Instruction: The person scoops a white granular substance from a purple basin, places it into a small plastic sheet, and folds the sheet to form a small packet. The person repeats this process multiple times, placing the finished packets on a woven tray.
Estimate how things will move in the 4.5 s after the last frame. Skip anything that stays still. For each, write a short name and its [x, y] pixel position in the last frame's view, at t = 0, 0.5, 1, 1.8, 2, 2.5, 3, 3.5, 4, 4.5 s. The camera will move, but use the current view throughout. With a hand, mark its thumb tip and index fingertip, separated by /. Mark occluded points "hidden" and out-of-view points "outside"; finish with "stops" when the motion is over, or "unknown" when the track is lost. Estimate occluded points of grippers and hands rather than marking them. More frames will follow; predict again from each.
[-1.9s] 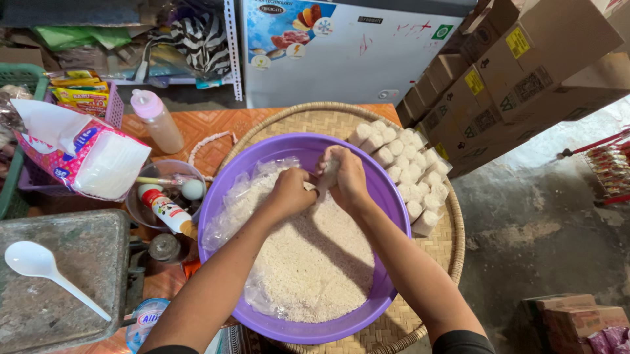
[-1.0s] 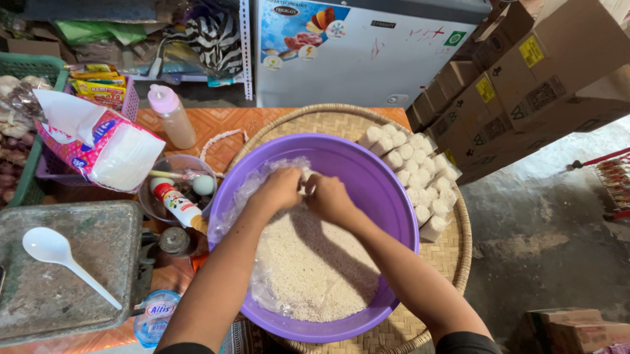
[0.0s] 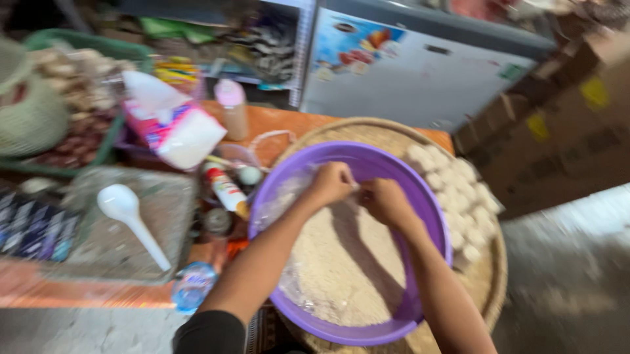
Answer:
small clear plastic packet of white grains: [354, 193] [362, 187] [411, 148] [433, 176] [428, 172] hidden hidden hidden hidden hidden
small clear plastic packet of white grains: hidden hidden hidden hidden hidden hidden [366, 176] [361, 180] [343, 185] [340, 179]
left hand: [354, 184]/[350, 183] [360, 211]/[361, 195] [334, 198]/[335, 194] [352, 182]/[354, 181] [349, 158]/[350, 156] [325, 135]/[330, 132] [358, 170]/[355, 162] [364, 189]/[362, 178] [343, 176]/[349, 177] [336, 170]/[345, 167]
right hand: [361, 200]/[360, 195] [381, 187]/[380, 183] [428, 144]/[431, 141] [427, 177]/[426, 174] [430, 165]/[430, 158] [328, 180]/[331, 165] [369, 172]/[370, 181] [367, 175]/[370, 184] [369, 182]/[371, 189] [330, 237]/[337, 234]

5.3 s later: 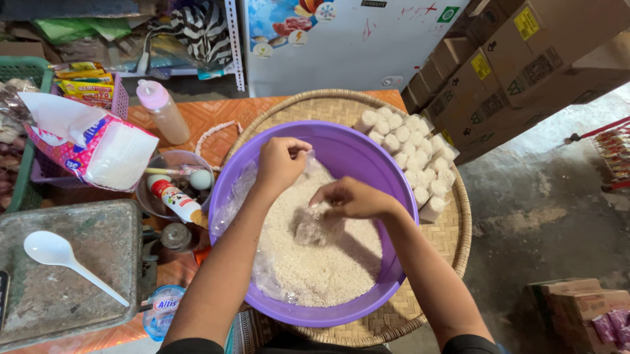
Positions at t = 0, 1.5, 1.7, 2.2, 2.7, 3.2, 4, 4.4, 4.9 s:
small clear plastic packet of white grains: [309, 162] [331, 184] [331, 186] [333, 180] [325, 180] [313, 168] [329, 179] [321, 174] [323, 174]
left hand: [303, 151]/[308, 146] [332, 196]/[334, 167] [330, 196]/[335, 167] [332, 190]/[335, 168] [317, 174]/[326, 171] [309, 165]/[317, 162] [319, 181]/[324, 179] [312, 170]/[320, 164] [314, 169]/[322, 166]
right hand: [322, 217]/[313, 207] [339, 188]/[343, 177] [337, 191]/[341, 177] [338, 182]/[344, 170] [341, 186]/[343, 192] [316, 237]/[321, 233] [355, 159]/[340, 164] [328, 209]/[334, 216] [329, 205]/[323, 200]

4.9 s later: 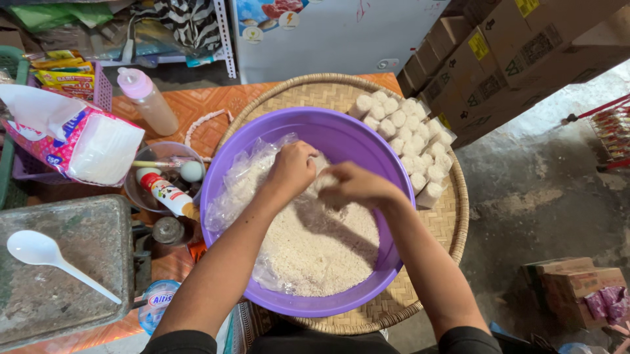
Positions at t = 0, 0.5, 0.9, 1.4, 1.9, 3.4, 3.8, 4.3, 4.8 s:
small clear plastic packet of white grains: [317, 163] [332, 174] [334, 177] [314, 154] [316, 156] [328, 153] [330, 151] [332, 147] [361, 99]
left hand: [308, 158]/[316, 155] [328, 176]/[330, 170] [328, 177]/[328, 177] [306, 145]/[315, 138] [305, 149]/[316, 144] [326, 174]/[325, 149] [331, 172]/[331, 160] [328, 168]/[325, 160] [307, 147]/[306, 139]
right hand: [324, 195]/[318, 190] [364, 125]/[351, 130] [360, 128]/[349, 136] [319, 196]/[327, 202] [319, 190]/[314, 191] [342, 150]/[338, 146] [344, 146]/[340, 141] [349, 136]/[347, 136] [370, 95]/[367, 94]

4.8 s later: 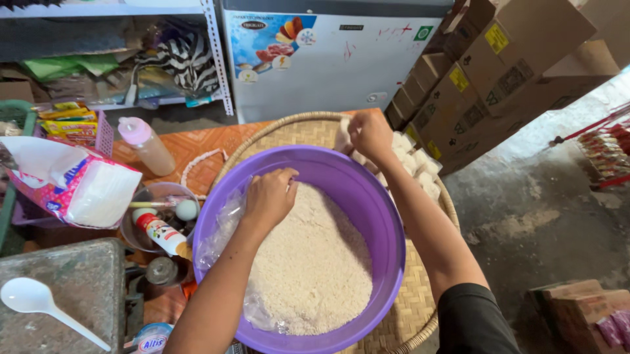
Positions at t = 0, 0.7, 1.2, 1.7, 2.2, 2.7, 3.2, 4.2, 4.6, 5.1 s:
small clear plastic packet of white grains: hidden hidden hidden [303, 195] [306, 185] [309, 188] [311, 191] [296, 182] [298, 192] [320, 201]
left hand: [295, 182]/[295, 175] [293, 188]/[296, 180] [291, 207]/[294, 206] [297, 187]/[298, 185] [290, 176]/[295, 169] [298, 181]/[301, 175] [309, 193]/[310, 177] [291, 182]/[293, 179] [288, 187]/[297, 182] [314, 211]/[315, 208]
right hand: [354, 129]/[352, 129] [399, 102]/[399, 104] [338, 153]/[332, 149] [325, 195]/[314, 188] [323, 183]/[316, 181] [320, 187]/[317, 187] [315, 185]/[317, 188] [297, 227]/[304, 217] [310, 189]/[306, 205] [341, 162]/[327, 163]

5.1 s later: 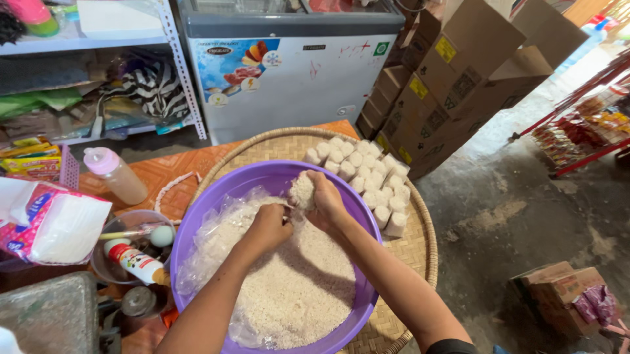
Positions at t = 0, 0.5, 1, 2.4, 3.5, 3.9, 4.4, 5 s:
small clear plastic packet of white grains: [293, 213] [294, 221] [285, 212] [275, 211] [280, 211] [280, 206] [266, 198] [289, 225]
left hand: [288, 224]/[290, 221] [289, 223]/[290, 219] [283, 215]/[287, 209] [276, 210]/[278, 202] [280, 208]/[285, 201] [293, 222]/[290, 210] [289, 213]/[277, 204] [300, 249]/[296, 236]
right hand: [309, 174]/[296, 176] [305, 178]/[298, 186] [297, 202]/[285, 206] [302, 188]/[292, 191] [291, 210]/[288, 211] [296, 201]/[291, 196] [275, 255]/[280, 266] [310, 159]/[313, 172]

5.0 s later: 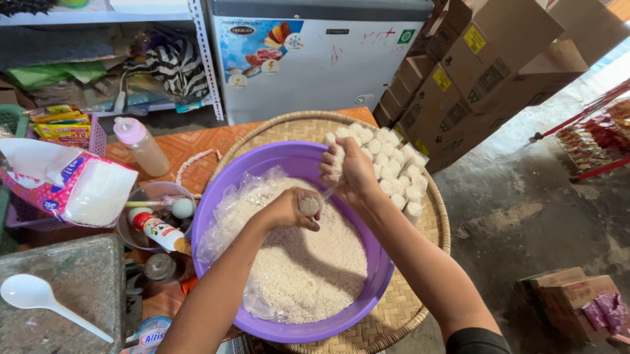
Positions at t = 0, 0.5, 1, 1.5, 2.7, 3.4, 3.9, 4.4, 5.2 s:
small clear plastic packet of white grains: [309, 206] [311, 208] [312, 205] [303, 196] [315, 197] [346, 111] [330, 137] hidden hidden
empty clear plastic bag: hidden hidden hidden hidden hidden hidden hidden [268, 171] [289, 173]
left hand: [319, 230]/[315, 217] [320, 233]/[314, 222] [324, 230]/[317, 223] [323, 210]/[319, 202] [321, 222]/[321, 209] [293, 184]/[293, 173] [283, 170]/[285, 163] [263, 150]/[268, 145] [266, 153]/[272, 150]
right hand: [335, 141]/[338, 153] [337, 134]/[335, 148] [328, 142]/[332, 159] [318, 159]/[316, 178] [324, 192]/[321, 188] [357, 101]/[355, 100] [337, 126]/[341, 126] [315, 137]/[311, 134] [305, 185]/[306, 187]

